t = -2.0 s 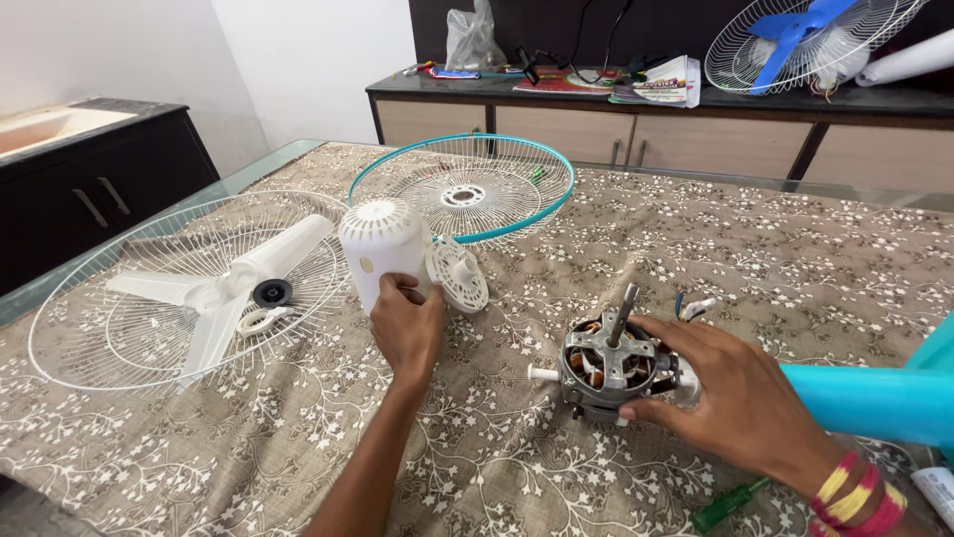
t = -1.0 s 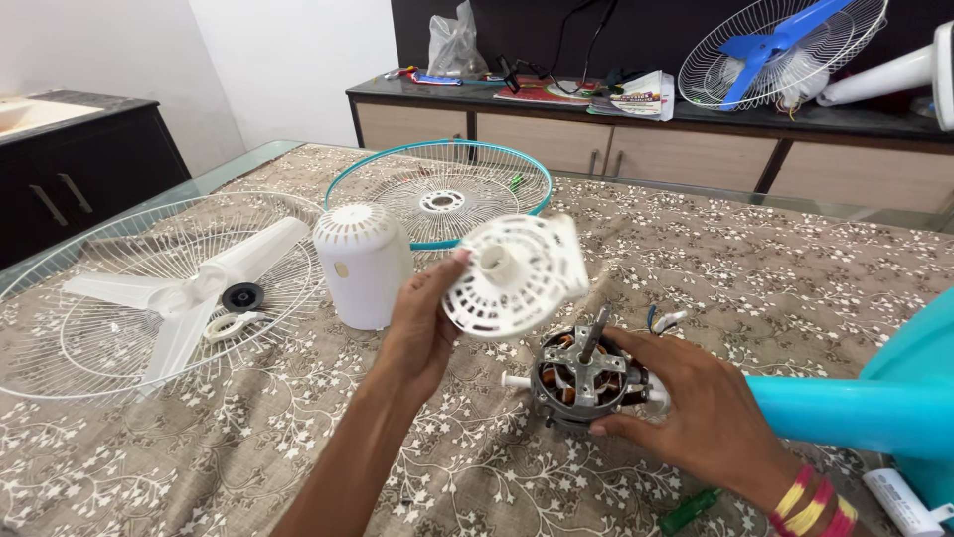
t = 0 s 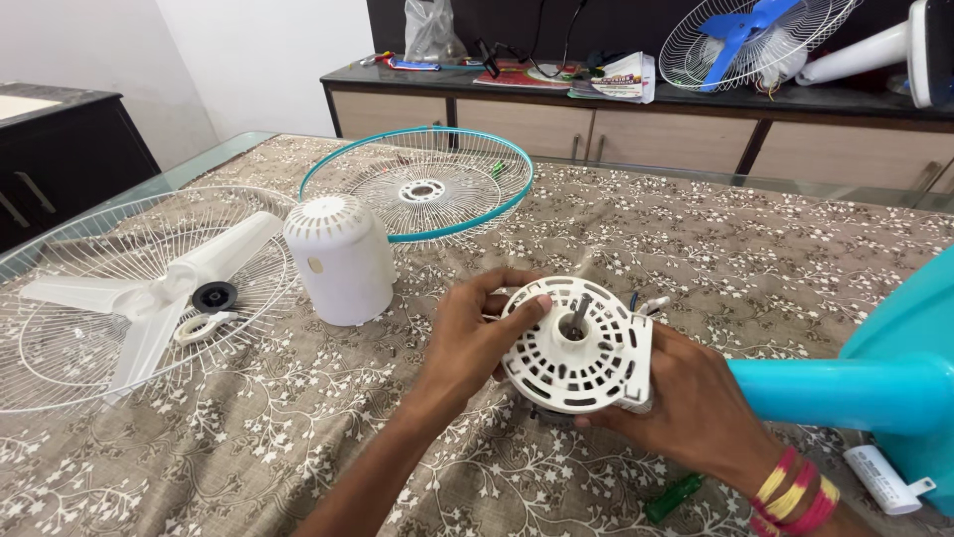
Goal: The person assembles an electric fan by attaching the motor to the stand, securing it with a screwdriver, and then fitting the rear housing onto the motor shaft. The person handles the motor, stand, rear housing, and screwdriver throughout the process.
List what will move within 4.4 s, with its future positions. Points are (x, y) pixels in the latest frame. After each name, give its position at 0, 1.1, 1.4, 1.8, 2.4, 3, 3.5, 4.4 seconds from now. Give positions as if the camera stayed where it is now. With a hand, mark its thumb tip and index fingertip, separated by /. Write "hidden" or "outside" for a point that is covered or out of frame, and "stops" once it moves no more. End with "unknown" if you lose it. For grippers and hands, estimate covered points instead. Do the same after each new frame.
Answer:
left hand: (541, 306)/(534, 281) (534, 318)/(530, 298) (525, 305)/(527, 292) (550, 424)/(534, 282) (575, 415)/(532, 316) (584, 416)/(528, 315) (598, 412)/(522, 319) (577, 402)/(505, 282)
right hand: (585, 421)/(592, 353) (600, 387)/(625, 286) (604, 393)/(582, 298) (602, 399)/(590, 295) (593, 404)/(595, 288) (594, 409)/(592, 290) (599, 427)/(588, 304) (611, 397)/(590, 313)

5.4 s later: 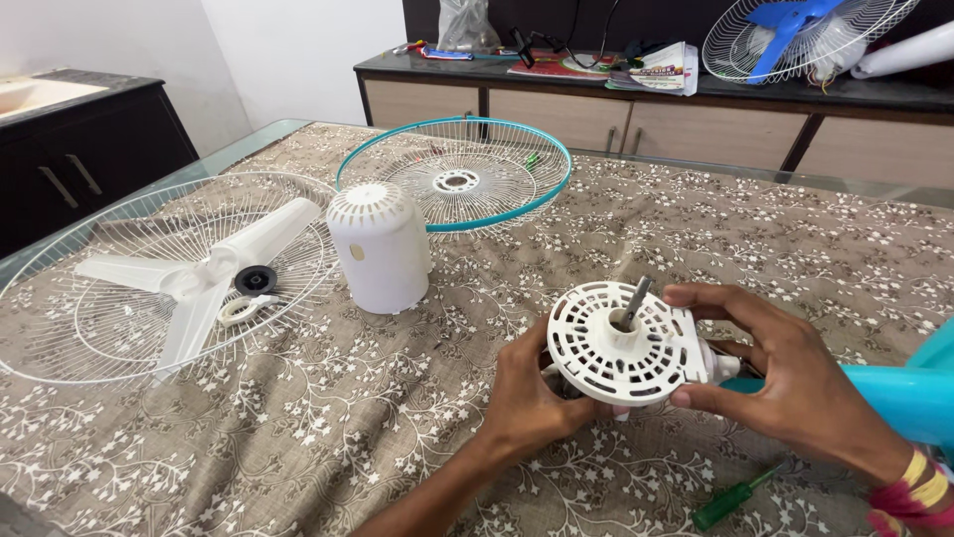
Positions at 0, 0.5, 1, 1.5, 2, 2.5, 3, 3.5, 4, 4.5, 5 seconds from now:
white round vented motor cover: (623, 342) (625, 343) (627, 343) (608, 306) (632, 333) (617, 343) (610, 341) stops
metal fan motor: (593, 392) (592, 395) (593, 395) (588, 384) (583, 373) (572, 388) (571, 389) (584, 392) stops
small metal screw: hidden hidden hidden hidden hidden hidden hidden (606, 330) (614, 362) (610, 368) (617, 365)
left hand: (626, 408)/(593, 316) (626, 408)/(592, 318) (627, 409)/(593, 317) (603, 409)/(587, 326) (612, 406)/(581, 319) (620, 412)/(588, 314) (593, 399)/(571, 316) (617, 407)/(590, 318) stops
right hand: (675, 399)/(669, 295) (674, 398)/(670, 295) (692, 399)/(693, 274) (535, 402)/(520, 369) (419, 319)/(414, 321) (428, 333)/(427, 331) (383, 390)/(388, 386) (631, 331)/(611, 323) (630, 364)/(626, 341) (620, 370)/(621, 347) (628, 367)/(625, 343)

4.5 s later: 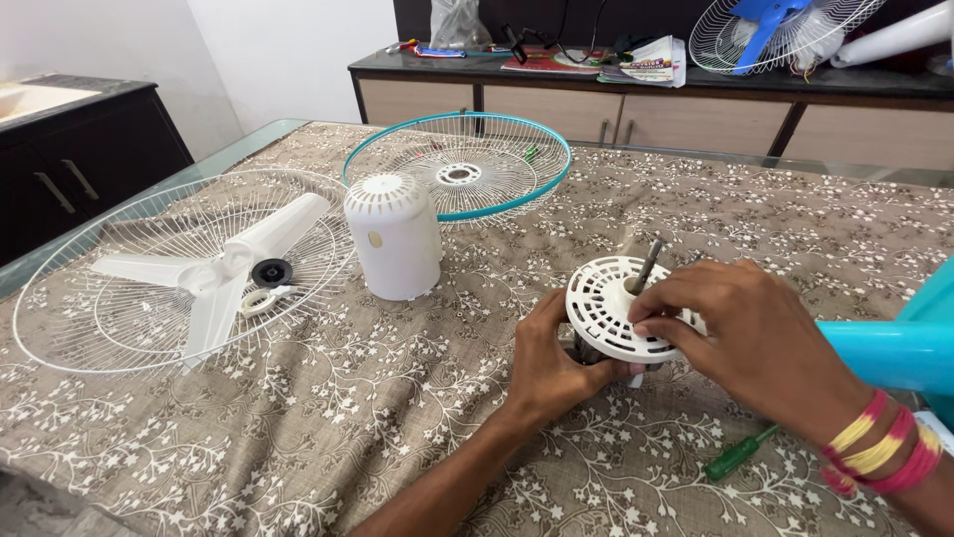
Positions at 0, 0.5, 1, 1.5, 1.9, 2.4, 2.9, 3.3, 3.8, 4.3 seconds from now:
left hand: (642, 372)/(600, 294) (641, 371)/(601, 291) (639, 374)/(599, 290) (635, 371)/(586, 263) (634, 371)/(579, 260) (639, 366)/(579, 261) (643, 368)/(570, 258) stops
right hand: (643, 329)/(642, 309) (649, 327)/(645, 306) (649, 330)/(653, 310) (653, 331)/(658, 312) (640, 327)/(647, 303) (638, 323)/(639, 298) (642, 321)/(640, 292) (638, 318)/(643, 302) (632, 322)/(637, 300) (648, 295)/(660, 287)

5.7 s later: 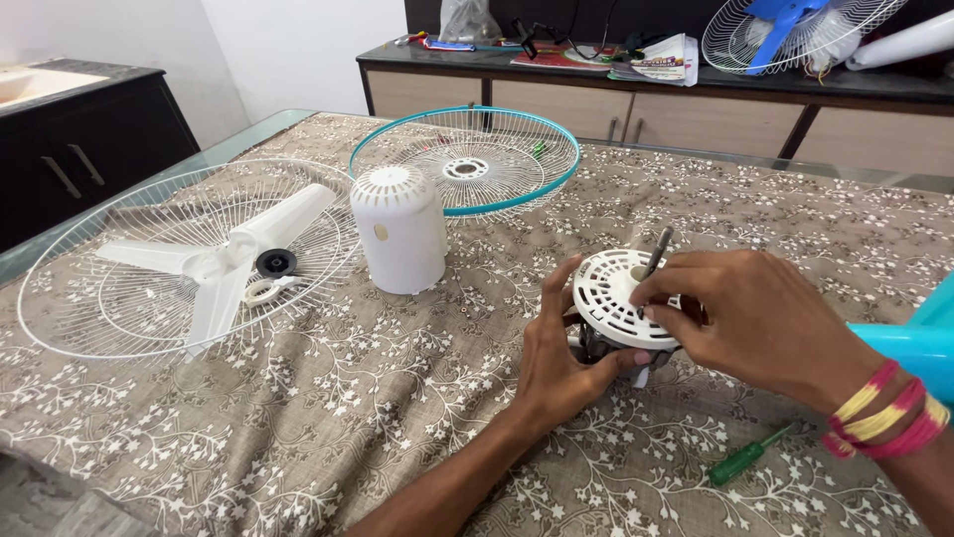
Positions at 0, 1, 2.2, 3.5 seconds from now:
left hand: (648, 353)/(578, 254) (652, 361)/(585, 257) (638, 336)/(600, 269) (642, 371)/(581, 242)
right hand: (653, 319)/(637, 299) (651, 306)/(650, 297) (660, 356)/(641, 305) (675, 345)/(653, 306)

